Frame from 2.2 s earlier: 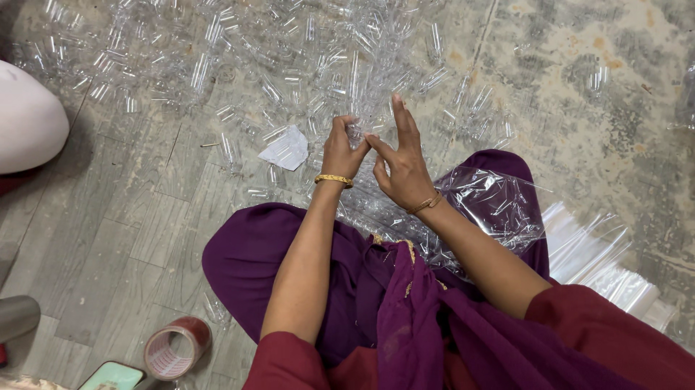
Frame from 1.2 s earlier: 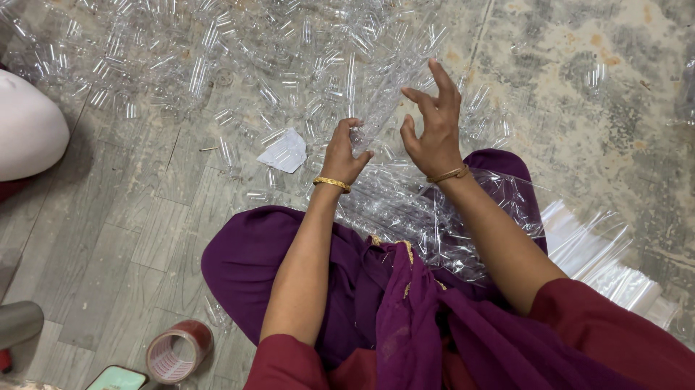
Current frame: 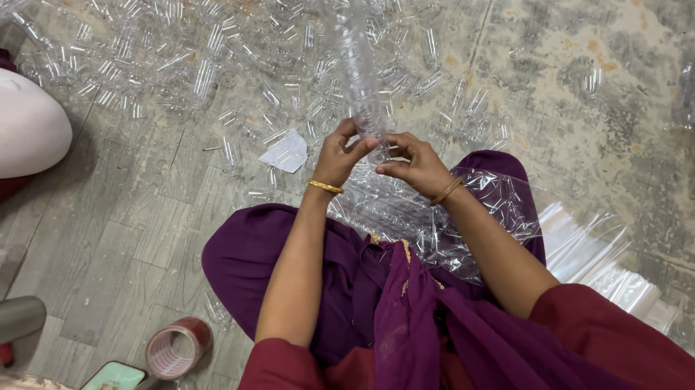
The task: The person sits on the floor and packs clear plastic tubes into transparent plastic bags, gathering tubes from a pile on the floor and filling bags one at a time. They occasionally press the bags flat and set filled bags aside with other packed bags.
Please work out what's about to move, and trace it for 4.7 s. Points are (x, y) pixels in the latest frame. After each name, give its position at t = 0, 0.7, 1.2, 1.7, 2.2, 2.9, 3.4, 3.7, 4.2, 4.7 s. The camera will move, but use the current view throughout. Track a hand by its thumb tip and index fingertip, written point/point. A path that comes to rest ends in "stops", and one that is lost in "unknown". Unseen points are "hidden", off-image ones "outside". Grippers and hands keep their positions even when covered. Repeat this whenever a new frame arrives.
stack of clear plastic tubes: (358, 70) (583, 140) (519, 236) (484, 195) (422, 192) hidden hidden hidden hidden hidden
clear plastic bag of tubes: (429, 219) (416, 203) (416, 207) (441, 211) (447, 226) (451, 244) (420, 224) stops
left hand: (373, 141)/(373, 121) (523, 252)/(516, 224) (498, 196)/(511, 195) (568, 259)/(570, 241) (578, 297)/(595, 278) (469, 215)/(458, 209) (310, 172)/(283, 139) (330, 156)/(307, 119) (336, 168)/(315, 142) (347, 166)/(336, 145)
right hand: (380, 171)/(379, 141) (547, 219)/(571, 192) (571, 285)/(584, 258) (527, 253)/(534, 226) (472, 226)/(472, 200) (487, 142)/(504, 118) (417, 149)/(416, 131) (431, 138)/(429, 120) (400, 126)/(391, 114) (349, 125)/(349, 102)

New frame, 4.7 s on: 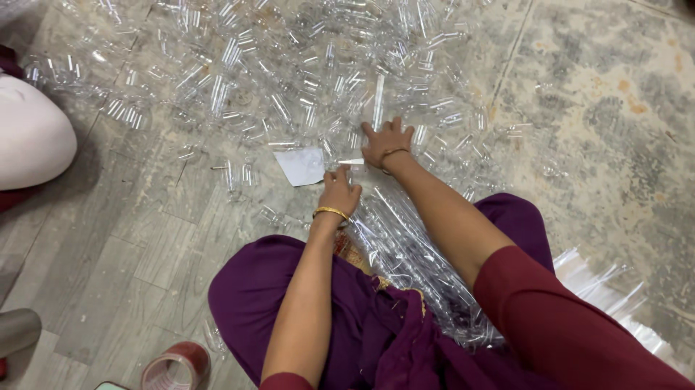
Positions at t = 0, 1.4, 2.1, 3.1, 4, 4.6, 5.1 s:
stack of clear plastic tubes: hidden (383, 165) (382, 167) (369, 174) (373, 168) (382, 171) (380, 161)
left hand: (356, 186)/(345, 163) (376, 165)/(373, 151) (381, 176)/(378, 144) (360, 196)/(353, 170) (359, 191)/(359, 162) (374, 194)/(374, 161) (359, 190)/(361, 159)
right hand: (360, 146)/(362, 121) (386, 210)/(394, 156) (456, 174)/(454, 165) (417, 168)/(426, 153) (450, 174)/(446, 169) (446, 153)/(447, 144) (463, 166)/(459, 151)

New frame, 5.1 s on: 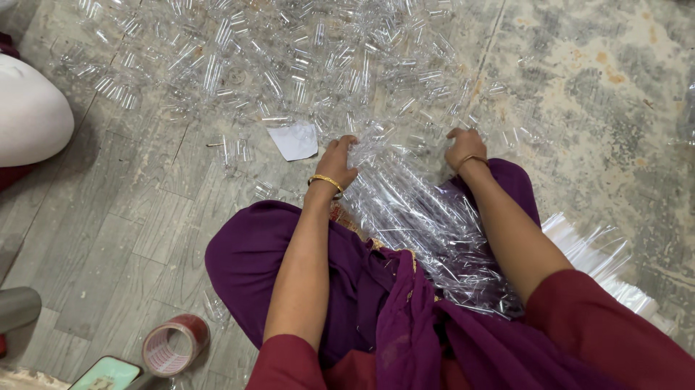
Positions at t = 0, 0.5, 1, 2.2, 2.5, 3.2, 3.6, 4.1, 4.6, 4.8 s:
stack of clear plastic tubes: (371, 141) (383, 147) (347, 128) (357, 123) (368, 121) (372, 136) (378, 125) (377, 123) (384, 104) (386, 80)
left hand: (353, 170)/(353, 140) (347, 178)/(361, 147) (335, 157)/(330, 124) (324, 164)/(325, 134) (328, 165)/(333, 134) (325, 170)/(331, 144) (331, 171)/(337, 142) (328, 170)/(334, 142) (358, 165)/(356, 130) (377, 162)/(370, 128)
right hand: (453, 144)/(449, 130) (424, 129)/(414, 123) (395, 117)/(398, 106) (412, 104)/(405, 106) (411, 102)/(402, 102) (422, 96)/(415, 92) (418, 89)/(410, 88) (441, 87)/(446, 75) (416, 133)/(420, 103) (367, 175)/(368, 147)

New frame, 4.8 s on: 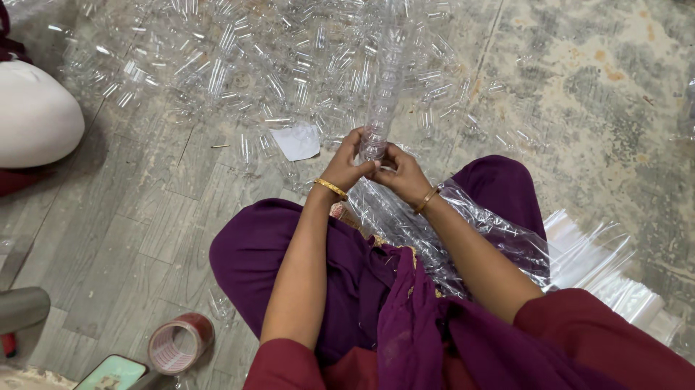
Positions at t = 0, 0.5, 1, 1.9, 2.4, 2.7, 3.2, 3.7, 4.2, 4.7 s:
clear plastic bag of tubes: (434, 233) (434, 233) (434, 233) (421, 209) (460, 210) (457, 204) (465, 204) (597, 246) (511, 280) (487, 264)
stack of clear plastic tubes: (387, 81) (383, 79) (498, 109) (534, 264) (479, 175) hidden hidden hidden hidden hidden
left hand: (378, 163)/(371, 129) (373, 143)/(373, 117) (453, 205)/(446, 198) (520, 245)/(532, 222) (620, 293)/(631, 261) (597, 260)/(609, 238) (458, 286)/(457, 273) (463, 315)/(429, 281) (454, 202)/(457, 209) (453, 255)/(437, 232)
right hand: (369, 175)/(369, 147) (380, 175)/(386, 150) (478, 187)/(500, 158) (556, 326)/(585, 302) (519, 231)/(534, 205) (600, 236)/(607, 235) (615, 140)/(610, 141) outside (630, 247)/(617, 237) (533, 297)/(567, 287)

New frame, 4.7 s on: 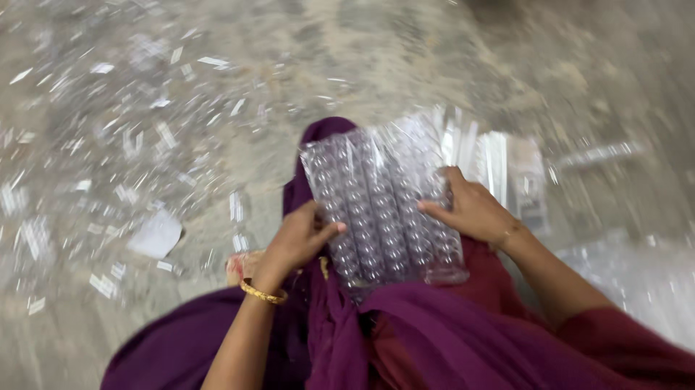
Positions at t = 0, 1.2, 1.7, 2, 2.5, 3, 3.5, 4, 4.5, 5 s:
clear plastic bag of tubes: (382, 206) outside outside outside outside hidden hidden hidden hidden hidden
empty clear plastic bag: hidden hidden hidden hidden hidden (405, 81) (237, 182) (208, 175) (211, 180) (215, 185)
left hand: (346, 224)/(326, 213) (356, 121)/(339, 121) (345, 121)/(331, 122) (344, 122)/(332, 124) (352, 130)/(342, 131) (362, 123)/(355, 119) (222, 223)/(189, 207) (183, 218)/(179, 206) (169, 233)/(151, 221) (163, 237)/(150, 222)
right hand: (426, 205)/(447, 176) outside outside outside (362, 160)/(350, 151) (418, 92)/(413, 83) (257, 212)/(256, 205) (261, 171)/(271, 182) (269, 147)/(271, 151) (272, 149)/(271, 152)

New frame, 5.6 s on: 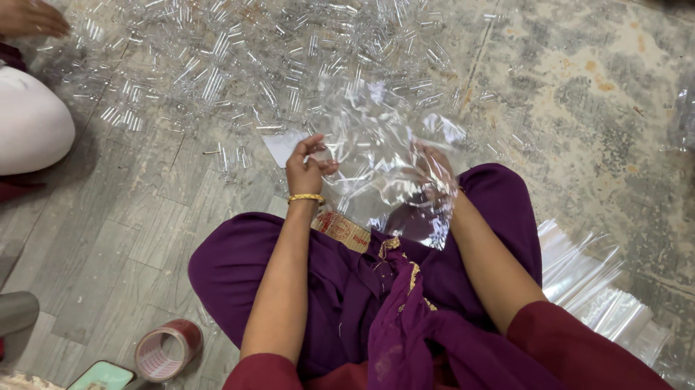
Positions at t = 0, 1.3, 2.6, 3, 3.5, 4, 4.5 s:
empty clear plastic bag: (386, 157) (402, 189) (362, 137) (366, 159) (356, 133) (439, 161) (514, 220)
left hand: (313, 159)/(321, 137) (389, 187)/(384, 154) (358, 159)/(356, 151) (366, 186)/(368, 165) (359, 179)/(357, 127) (476, 249)/(520, 205) (554, 342)/(668, 326)
right hand: (420, 140)/(404, 142) (391, 164)/(394, 167) (400, 158)/(406, 162) (383, 181)/(394, 178) (408, 176)/(393, 162) (384, 144)/(367, 116) (404, 131)/(413, 81)

